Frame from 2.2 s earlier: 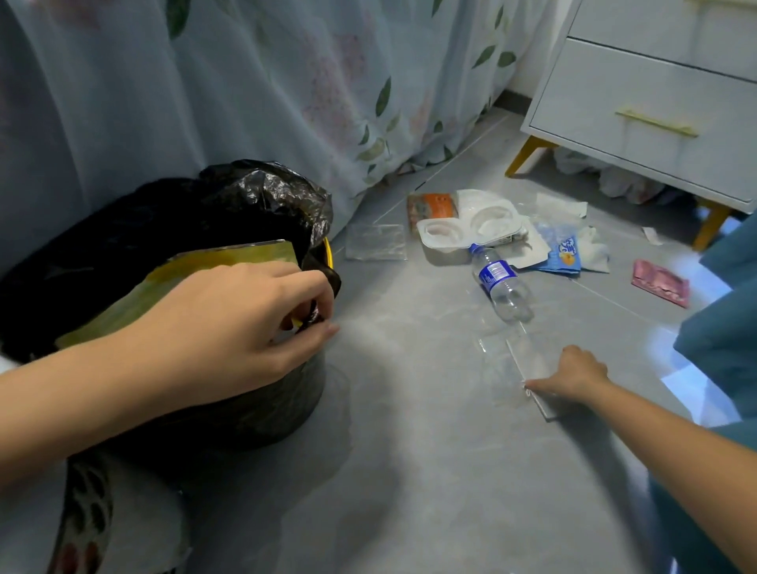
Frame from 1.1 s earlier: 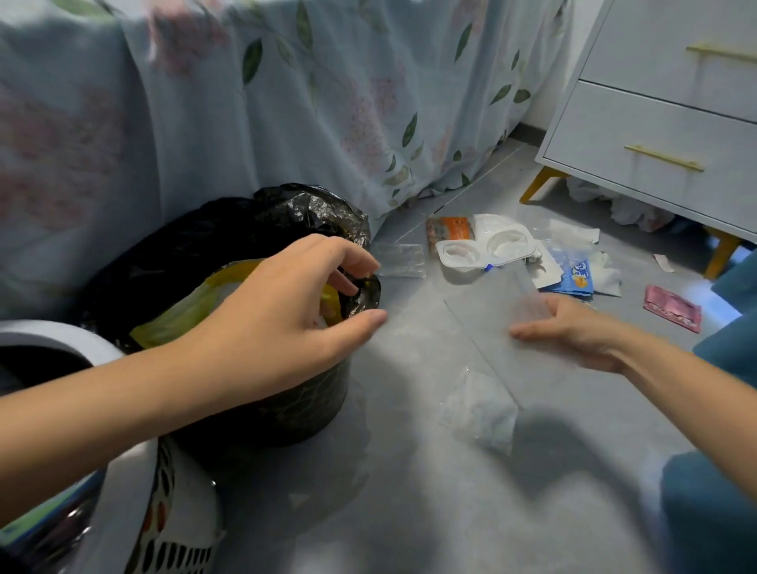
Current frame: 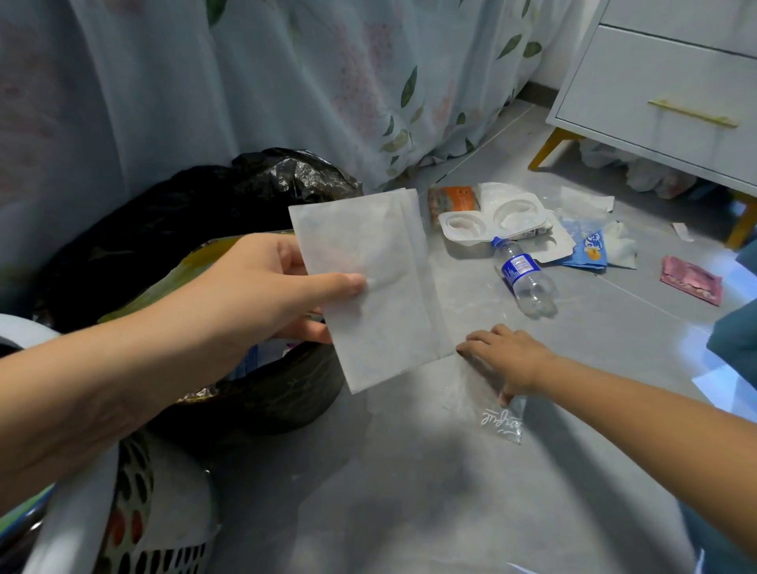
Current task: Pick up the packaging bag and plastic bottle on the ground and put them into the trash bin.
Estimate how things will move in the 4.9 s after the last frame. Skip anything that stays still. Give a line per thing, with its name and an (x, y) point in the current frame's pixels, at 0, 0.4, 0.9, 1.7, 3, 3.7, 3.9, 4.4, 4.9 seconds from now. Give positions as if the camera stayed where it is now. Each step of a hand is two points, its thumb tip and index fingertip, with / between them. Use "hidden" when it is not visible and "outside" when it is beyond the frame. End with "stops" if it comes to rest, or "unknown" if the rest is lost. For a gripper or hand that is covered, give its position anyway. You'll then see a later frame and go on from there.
white translucent pouch: (373, 288) (363, 285) (283, 252) (241, 332) hidden hidden hidden hidden hidden
clear plastic bag with white lettering: (497, 405) (503, 411) (487, 328) (351, 111) (264, 343) stops
small plastic bottle with blue label: (524, 276) (524, 276) (524, 276) (524, 276) (521, 261) (495, 258) (424, 220) outside outside
left hand: (366, 282)/(375, 272) (357, 280)/(364, 268) (276, 246)/(285, 231) (185, 254)/(181, 234) (395, 261)/(374, 235) (423, 243)/(407, 210) (426, 235)/(384, 198) outside outside
right hand: (500, 402)/(459, 343) (499, 413)/(498, 378) (481, 330)/(486, 330) (374, 138)/(369, 122) (502, 276)/(542, 265) (479, 267)/(474, 281) (425, 250)/(402, 254) (276, 346)/(273, 334) (269, 353)/(290, 359)

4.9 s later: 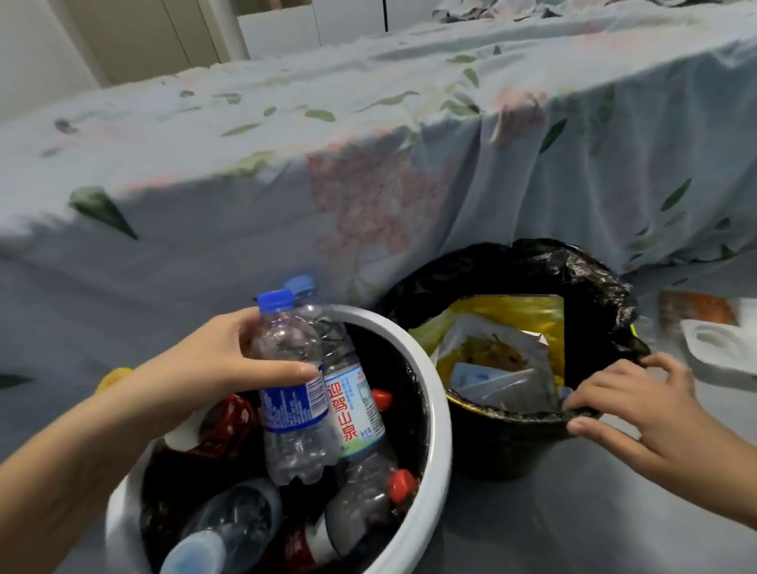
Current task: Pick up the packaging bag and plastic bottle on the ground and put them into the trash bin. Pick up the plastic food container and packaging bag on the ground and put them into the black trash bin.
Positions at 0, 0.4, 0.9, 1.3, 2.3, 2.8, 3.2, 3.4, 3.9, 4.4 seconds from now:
small plastic bottle with blue label: (292, 391) (301, 452) (318, 475) (318, 475) hidden hidden hidden hidden hidden hidden
white plastic clamshell container: (724, 346) (724, 346) (724, 346) (724, 346) outside (756, 402) outside outside (750, 250) (714, 265)
left hand: (321, 389)/(323, 329) (321, 450)/(302, 339) (352, 410)/(330, 363) (612, 387)/(594, 352) (701, 326)/(682, 317) outside outside outside outside outside
right hand: (571, 403)/(565, 414) (572, 405)/(569, 420) (572, 408)/(569, 423) (698, 355)/(693, 341) outside/(747, 394) outside outside outside outside outside

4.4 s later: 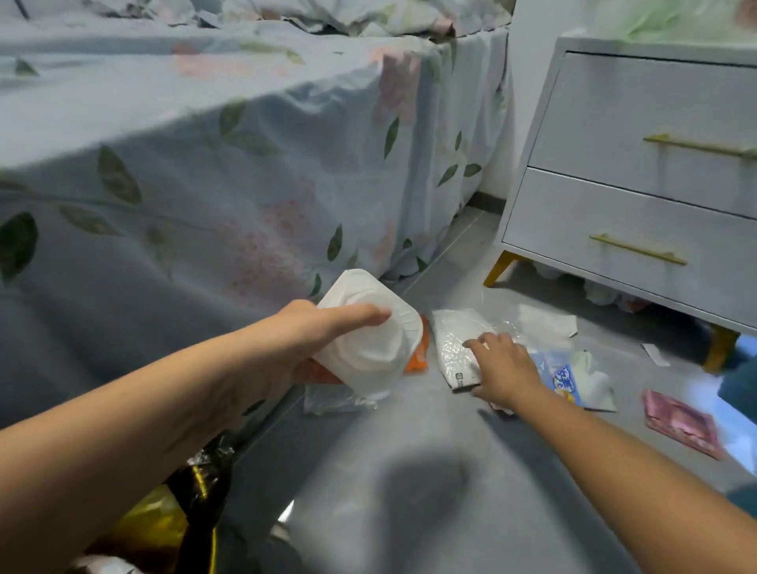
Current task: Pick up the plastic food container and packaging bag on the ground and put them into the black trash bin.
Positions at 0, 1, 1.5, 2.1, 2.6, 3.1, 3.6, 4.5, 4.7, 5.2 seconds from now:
white plastic clamshell container: (367, 331) (281, 437) outside outside outside hidden hidden hidden hidden hidden
white bubble mailer: (464, 346) (443, 340) hidden hidden outside outside stops
small clear plastic bag: (339, 398) (339, 398) (339, 398) (339, 398) (339, 398) (339, 398) (336, 387) (352, 382) (325, 330) (102, 503)
trash bin with black liner: (148, 521) (148, 521) (148, 521) (148, 521) (148, 521) (148, 521) (148, 521) (148, 521) (148, 521) (181, 555)
left hand: (392, 313)/(378, 333) (332, 366)/(310, 333) unknown
right hand: (470, 388)/(465, 339) (469, 342)/(472, 336) unknown

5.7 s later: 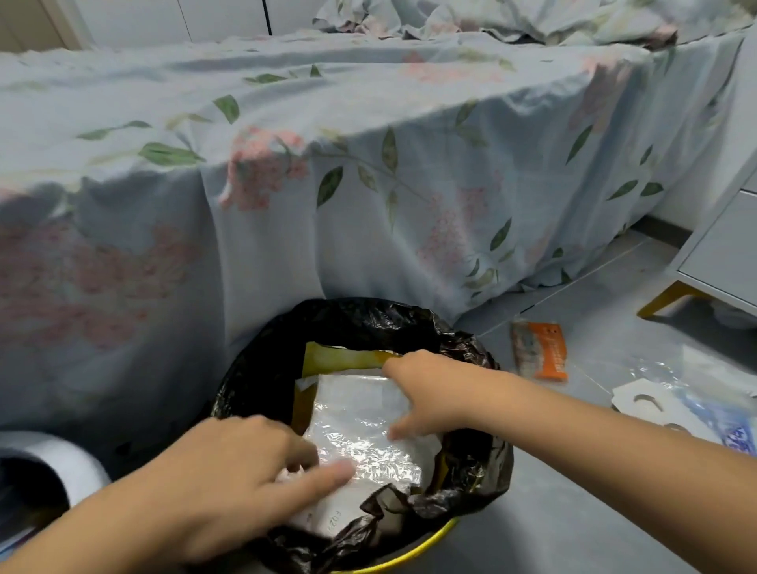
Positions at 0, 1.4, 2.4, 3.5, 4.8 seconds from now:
small clear plastic bag: (369, 428) (414, 422) (414, 422) hidden hidden
orange snack packet: (539, 350) (535, 344) (490, 237) (430, 409) (430, 409)
white card with two round holes: (662, 412) (662, 412) (662, 412) (662, 412) (751, 274)
trash bin with black liner: (361, 438) (411, 415) (416, 422) (470, 411) (519, 411)
left hand: (347, 468)/(323, 463) (293, 363)/(303, 327) (308, 352)/(312, 316) (386, 339)/(393, 308) (430, 332)/(442, 305)
right hand: (384, 432)/(390, 386) (522, 358)/(541, 350) (490, 229)/(492, 220) (709, 425)/(725, 415) outside

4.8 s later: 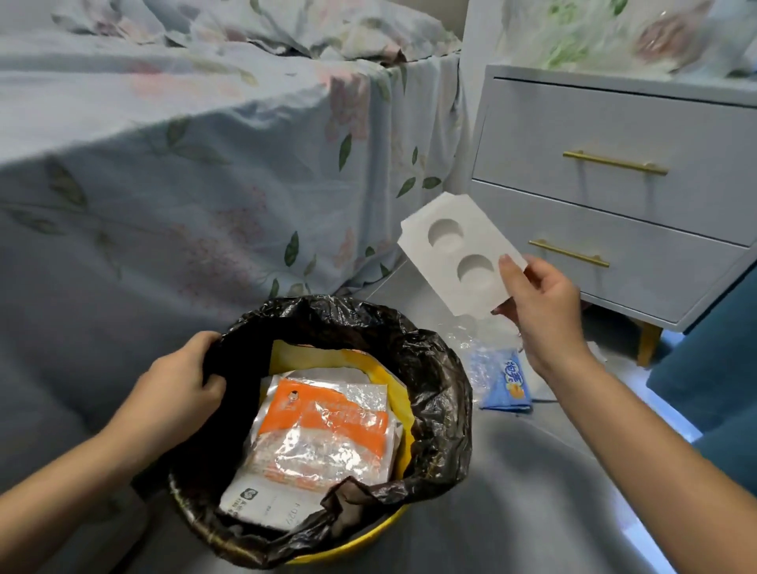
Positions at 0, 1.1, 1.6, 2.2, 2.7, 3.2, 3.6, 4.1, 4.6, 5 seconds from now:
white card with two round holes: (461, 253) (246, 401) stops
crumpled clear plastic wrapper: (464, 337) (464, 337) (454, 346) (441, 341) (340, 260) (260, 456) (282, 402) stops
blue packet with translucent bag: (499, 379) (499, 379) (499, 379) (499, 379) (499, 379) (499, 379) (499, 379) (490, 372) (477, 378) (461, 370)
trash bin with black liner: (322, 428) (243, 434) (240, 432) (236, 429) (248, 416) (262, 407) (256, 419) (248, 409) (255, 406) (249, 416)
left hand: (215, 376)/(226, 342) (131, 407)/(136, 367) unknown
right hand: (503, 255)/(494, 260) (506, 371)/(513, 365) (445, 389)/(461, 347) (453, 327)/(453, 332) (338, 246)/(343, 240) (260, 466)/(248, 468) (389, 287)/(382, 271) (473, 368)/(518, 369) (464, 383)/(496, 368) (452, 372)/(463, 368)

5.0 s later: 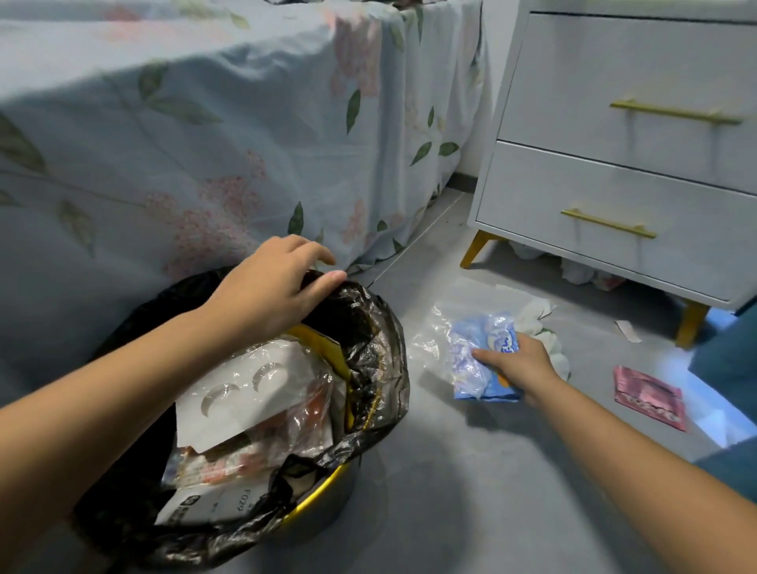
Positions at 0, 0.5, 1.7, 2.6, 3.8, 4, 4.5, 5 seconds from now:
blue packet with translucent bag: (483, 353) (453, 253) (249, 389) (282, 404) stops
crumpled white tissue: (552, 353) (552, 353) (552, 353) (552, 353) (528, 370) (518, 353) outside (31, 526)
left hand: (348, 274)/(335, 260) (258, 467)/(256, 458) (212, 478)/(161, 499) (404, 316)/(391, 303) (355, 360)/(364, 351) (271, 427)/(270, 435) (131, 523)/(137, 525) (154, 494)/(128, 518)
right hand: (472, 355)/(484, 351) (446, 264)/(458, 242) (264, 424)/(295, 366) (541, 382)/(560, 360) (511, 365)/(516, 364) (499, 327)/(508, 333) (228, 324)/(257, 299) (226, 446)/(244, 401)

